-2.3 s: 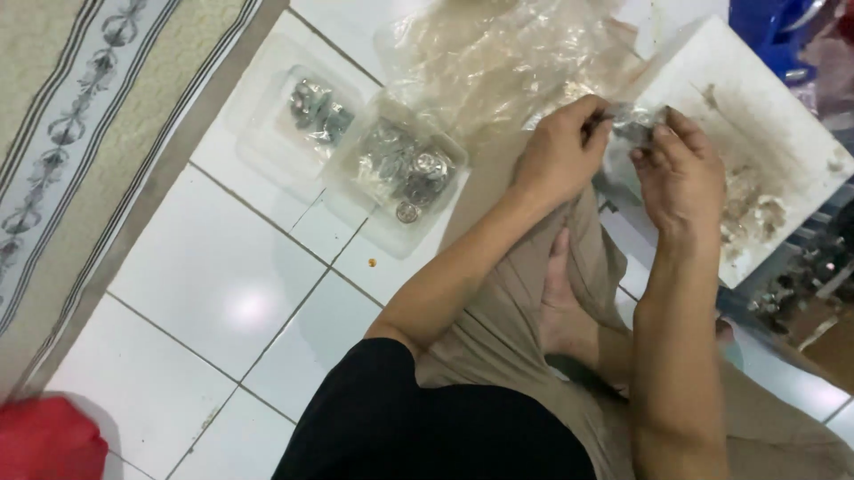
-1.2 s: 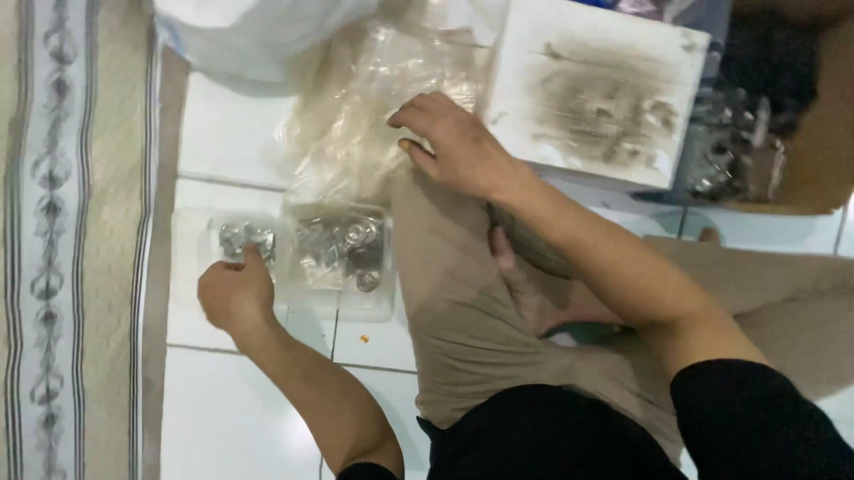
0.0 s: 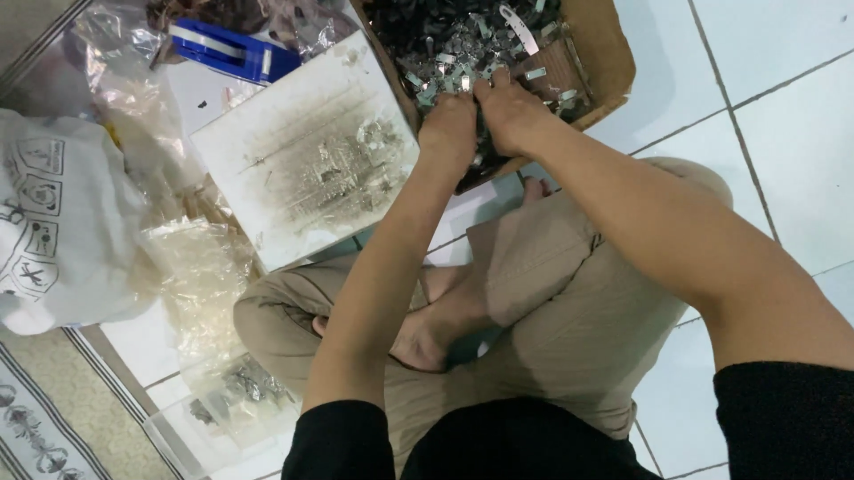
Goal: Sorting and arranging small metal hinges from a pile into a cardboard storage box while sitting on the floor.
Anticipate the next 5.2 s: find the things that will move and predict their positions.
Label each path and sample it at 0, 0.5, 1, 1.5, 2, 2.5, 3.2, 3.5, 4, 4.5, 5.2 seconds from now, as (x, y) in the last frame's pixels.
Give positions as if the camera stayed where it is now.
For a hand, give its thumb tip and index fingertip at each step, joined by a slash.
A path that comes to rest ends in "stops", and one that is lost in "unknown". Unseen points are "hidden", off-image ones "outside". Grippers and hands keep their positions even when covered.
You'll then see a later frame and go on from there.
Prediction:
bunch of small metal hinges: hidden hidden hidden (476, 110) (439, 95) (312, 119) (317, 125) stops
left hand: (459, 134)/(460, 104) (460, 142)/(459, 117) (447, 130)/(455, 129) (449, 123)/(456, 128) (421, 102)/(424, 96) (276, 133)/(275, 124) (294, 169)/(259, 120) (284, 165)/(265, 129) (427, 129)/(452, 112) (454, 124)/(466, 120) (482, 127)/(473, 130)
right hand: (511, 135)/(481, 100) (491, 141)/(473, 119) (479, 134)/(483, 136) (486, 129)/(472, 119) (435, 96)/(426, 85) (300, 118)/(290, 111) (314, 110)/(287, 105) (289, 110)/(278, 94) (506, 110)/(486, 100) (480, 125)/(464, 122) (489, 115)/(483, 104)

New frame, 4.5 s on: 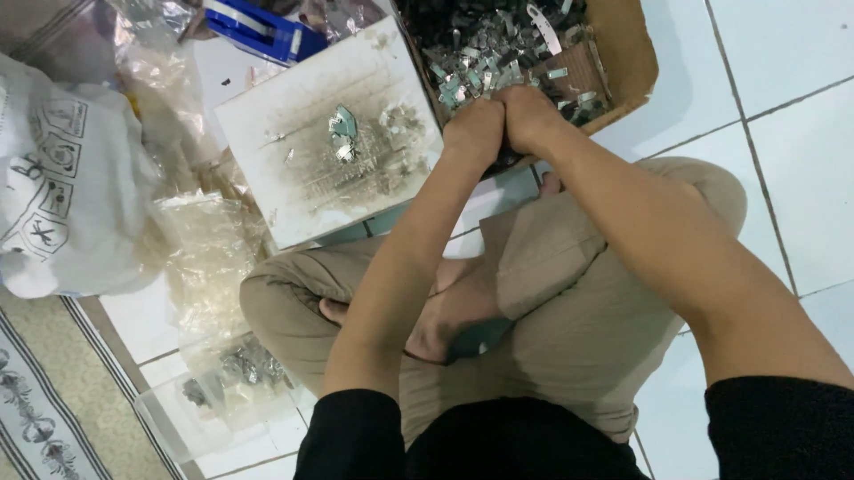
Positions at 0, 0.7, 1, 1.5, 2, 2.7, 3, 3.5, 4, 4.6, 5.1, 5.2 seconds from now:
bunch of small metal hinges: (343, 132) (343, 132) (343, 132) (366, 126) (360, 132) (353, 137) stops
left hand: (482, 124)/(493, 120) (510, 127)/(501, 130) (490, 105)/(494, 99) (329, 143)/(331, 137) (371, 181)/(287, 123) (345, 163)/(307, 137) (401, 129)/(389, 105) (481, 105)/(490, 119) (496, 115)/(503, 125) stops
right hand: (508, 124)/(492, 122) (517, 115)/(511, 103) (486, 103)/(485, 91) (352, 128)/(338, 117) (365, 132)/(337, 107) (349, 122)/(336, 108) (501, 72)/(495, 41) (507, 108)/(499, 111) (515, 117)/(504, 92) (513, 119)/(508, 100) (528, 116)/(515, 108) (530, 108)/(516, 102)

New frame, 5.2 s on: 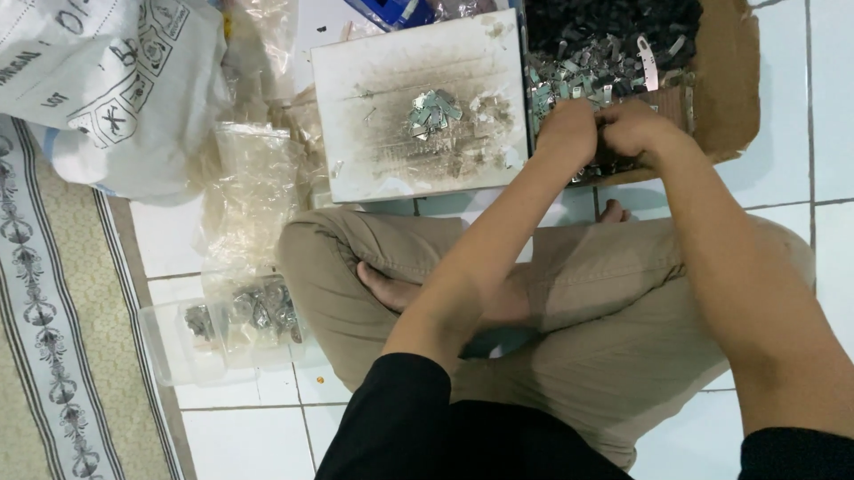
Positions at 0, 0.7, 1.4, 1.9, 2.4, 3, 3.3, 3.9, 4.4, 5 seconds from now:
bunch of small metal hinges: (434, 113) (451, 109) (440, 110) stops
left hand: (579, 130)/(580, 138) (429, 101)/(442, 95) (420, 149)/(400, 106) (423, 145)/(406, 101) (423, 138)/(398, 84) (559, 140)/(577, 137) (561, 137)/(563, 141) (567, 137)/(572, 148) (497, 130)/(511, 113) (387, 137)/(390, 105)
right hand: (608, 134)/(593, 125) (451, 100)/(448, 90) (453, 117)/(451, 70) (450, 119)/(430, 78) (442, 114)/(416, 82) (602, 142)/(588, 133) (582, 126)/(578, 139) (608, 138)/(611, 134) (544, 99)/(545, 91) (448, 123)/(448, 81)

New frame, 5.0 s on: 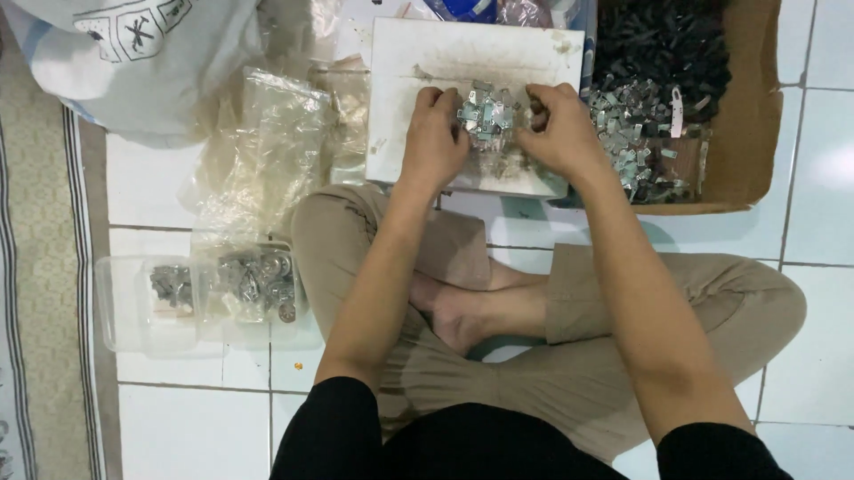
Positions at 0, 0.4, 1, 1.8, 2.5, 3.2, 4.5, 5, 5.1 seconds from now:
small clear plastic bag: hidden hidden hidden hidden (340, 160) (448, 191) (452, 184) (444, 176) (448, 177)
left hand: (451, 130)/(462, 99) (470, 139)/(485, 90) (480, 147)/(490, 119) (345, 150)/(339, 146) (346, 154)/(329, 143) (466, 207)/(447, 185) (450, 191)/(448, 182) (436, 184)/(444, 149) (440, 187)/(453, 150)
right hand: (519, 130)/(524, 89) (504, 136)/(497, 91) (494, 142)/(490, 111) (502, 144)/(503, 117) (506, 147)/(507, 120) (456, 169)/(458, 162) (460, 168)/(457, 164) (457, 177)/(449, 167) (463, 176)/(454, 170)

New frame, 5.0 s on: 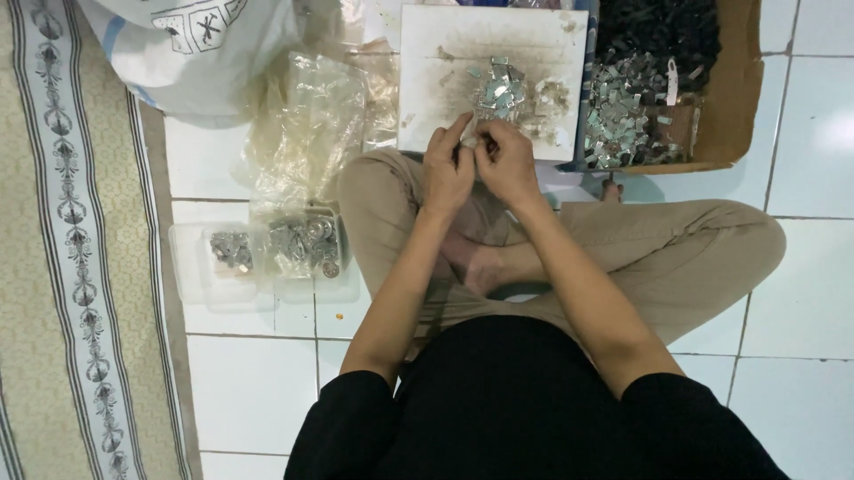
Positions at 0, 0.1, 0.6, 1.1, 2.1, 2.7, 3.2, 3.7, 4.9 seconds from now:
small clear plastic bag: (470, 137) (473, 138) (471, 138) (467, 141) (460, 175) (456, 168) (479, 107) (475, 117) (468, 118)
left hand: (463, 145)/(470, 114) (466, 147)/(478, 114) (469, 137)/(471, 136) (471, 137)/(476, 122) (455, 163)/(462, 153) (442, 152)/(446, 143) (475, 95)/(472, 89) (480, 104)/(476, 104) (469, 124)/(467, 99)
right hand: (480, 138)/(474, 130) (486, 138)/(477, 133) (470, 159)/(471, 132) (478, 141)/(474, 134) (465, 189)/(456, 181) (476, 177)/(472, 174) (487, 108)/(480, 91) (472, 122)/(476, 102) (479, 122)/(478, 115)

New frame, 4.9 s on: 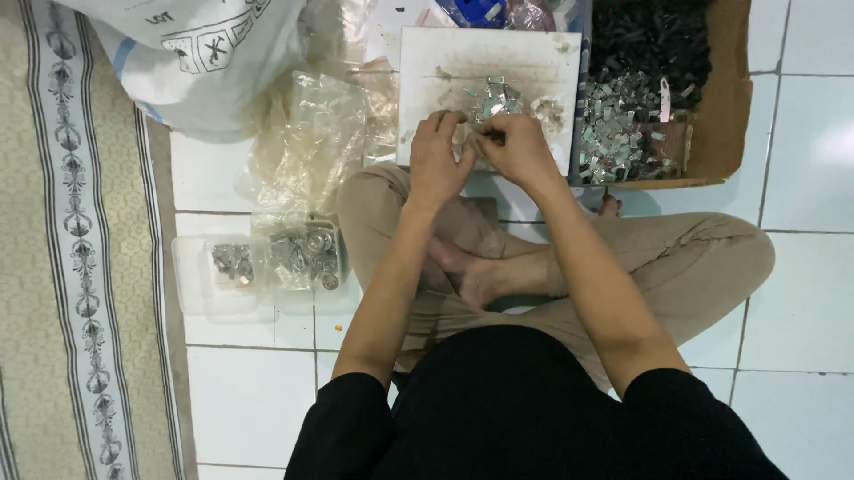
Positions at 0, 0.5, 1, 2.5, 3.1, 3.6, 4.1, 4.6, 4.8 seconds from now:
bunch of small metal hinges: (496, 99) (496, 99) (496, 99) (484, 110) (481, 114) (470, 111) (483, 107) stops
left hand: (467, 143)/(465, 119) (484, 153)/(478, 114) (495, 155)/(478, 112) (476, 131)/(460, 107) stops
right hand: (476, 140)/(476, 134) (485, 127)/(482, 120) (491, 124)/(485, 111) (507, 110)/(508, 114) (487, 107)/(485, 88) (480, 107)/(471, 82) (487, 123)/(493, 87) (505, 112)/(503, 112) (487, 130)/(494, 90)

